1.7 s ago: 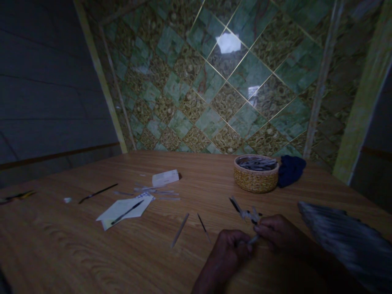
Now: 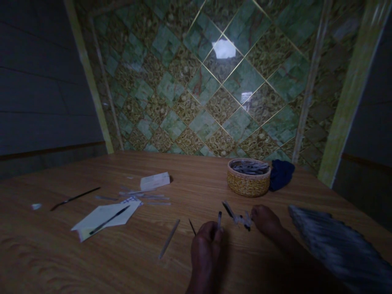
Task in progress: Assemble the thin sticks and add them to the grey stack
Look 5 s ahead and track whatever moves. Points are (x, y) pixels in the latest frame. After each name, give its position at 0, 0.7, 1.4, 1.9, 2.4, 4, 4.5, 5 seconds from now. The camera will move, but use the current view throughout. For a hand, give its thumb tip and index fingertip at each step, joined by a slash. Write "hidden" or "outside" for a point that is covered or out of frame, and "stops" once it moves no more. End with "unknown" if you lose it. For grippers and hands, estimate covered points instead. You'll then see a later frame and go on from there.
translucent grey pen with black end: (219, 224) (215, 229) (225, 233) (234, 241) (245, 244) (283, 236) (342, 230) hidden
clear pen cap: (251, 215) (251, 235) (243, 258) (242, 262) hidden hidden hidden hidden
left hand: (219, 229)/(221, 233) (215, 219)/(214, 222) (222, 220)/(220, 220) (235, 232)/(232, 234) (249, 247)/(246, 252) (254, 245)/(255, 252) (253, 249)/(255, 259) (241, 242)/(244, 253)
right hand: (254, 214)/(253, 220) (248, 231)/(251, 235) (246, 263)/(247, 265) (246, 265)/(246, 270) (247, 266)/(245, 269) (275, 235)/(277, 251) (333, 224)/(331, 230) unknown

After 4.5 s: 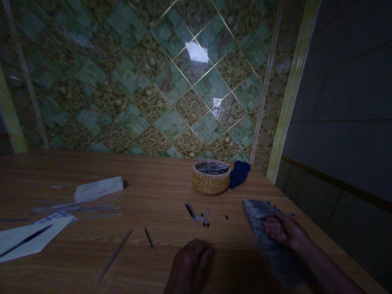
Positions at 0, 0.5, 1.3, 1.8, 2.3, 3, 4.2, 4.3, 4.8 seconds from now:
translucent grey pen barrel: (115, 256) (115, 256) (115, 256) (114, 256) (132, 238) (156, 241) (197, 256) (197, 256) (200, 260)
thin black pen refill: (150, 241) (150, 241) (150, 241) (150, 241) (153, 242) (189, 245) (227, 229) (227, 229) (224, 233)
left hand: (208, 248)/(210, 258) (198, 244)/(201, 255) (145, 247)/(143, 255) (119, 262)/(116, 268) (138, 250)/(135, 253) (166, 243)/(164, 244) (188, 273)/(188, 267) (188, 274)/(188, 268) (191, 278)/(191, 271)

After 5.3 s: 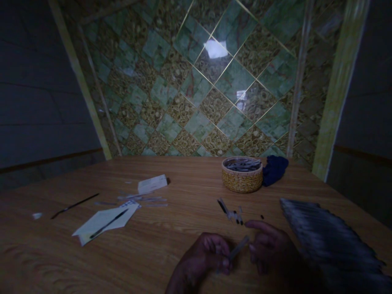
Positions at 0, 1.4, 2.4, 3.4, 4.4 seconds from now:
translucent grey pen barrel: (233, 253) (229, 241) (233, 242) (232, 241) (235, 249)
small black end plug: (262, 216) hidden (239, 235) (240, 237) (239, 245)
left hand: (230, 266)/(231, 260) (232, 240)/(233, 243) (234, 242)/(237, 249) (234, 243)/(235, 248) (238, 251)/(237, 256)
right hand: (247, 244)/(244, 230) (261, 213)/(257, 215) (239, 233)/(239, 234) (241, 237)/(239, 232) (239, 245)/(242, 246)

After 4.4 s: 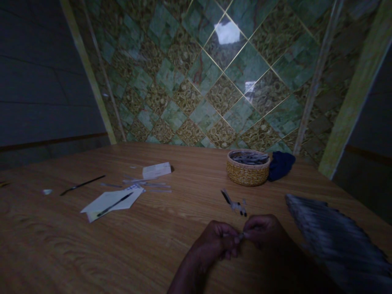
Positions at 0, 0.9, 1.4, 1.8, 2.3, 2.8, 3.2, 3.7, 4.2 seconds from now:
left hand: (241, 240)/(240, 245) (242, 238)/(239, 248) (244, 242)/(240, 250) (241, 239)/(239, 249) (241, 239)/(238, 248) (242, 239)/(237, 249) (242, 239)/(237, 250) (243, 241)/(237, 250) (237, 241)/(232, 248)
right hand: (243, 235)/(245, 236) (244, 240)/(241, 234) (241, 236)/(245, 245) (240, 234)/(243, 237) (239, 227)/(245, 241) (238, 235)/(241, 238) (237, 234)/(245, 244) (240, 233)/(244, 242) (241, 225)/(246, 238)

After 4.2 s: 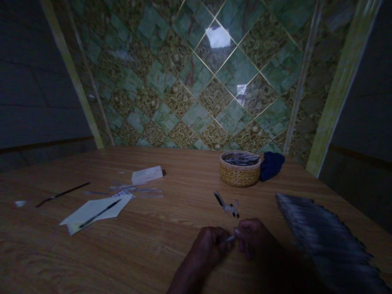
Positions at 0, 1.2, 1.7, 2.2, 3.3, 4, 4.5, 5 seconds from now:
translucent grey pen barrel: (228, 239) hidden hidden hidden hidden hidden (281, 250) (270, 258)
small clear pen tip: (236, 203) (236, 203) (236, 203) (236, 203) (236, 203) (249, 222) (267, 248) hidden
left hand: (229, 245)/(225, 252) (239, 245)/(228, 256) (240, 246)/(226, 256) (237, 247)/(225, 256) (236, 206)/(232, 211) (246, 198)/(241, 199) (268, 251)/(257, 260) (275, 266)/(263, 272)

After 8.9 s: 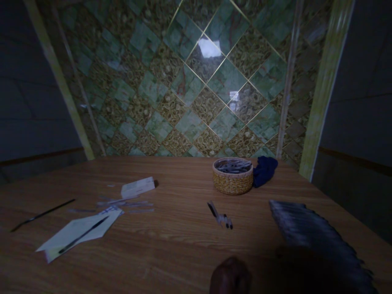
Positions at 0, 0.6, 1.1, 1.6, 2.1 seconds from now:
clear pen cap: (214, 208) (214, 208) (214, 208) (233, 272) hidden
left hand: (251, 276)/(253, 291) (233, 261)/(235, 267) unknown
right hand: (286, 261)/(282, 265) (226, 222)/(226, 224) (223, 220)/(221, 218) (236, 269)/(234, 273) (237, 226)/(233, 230)

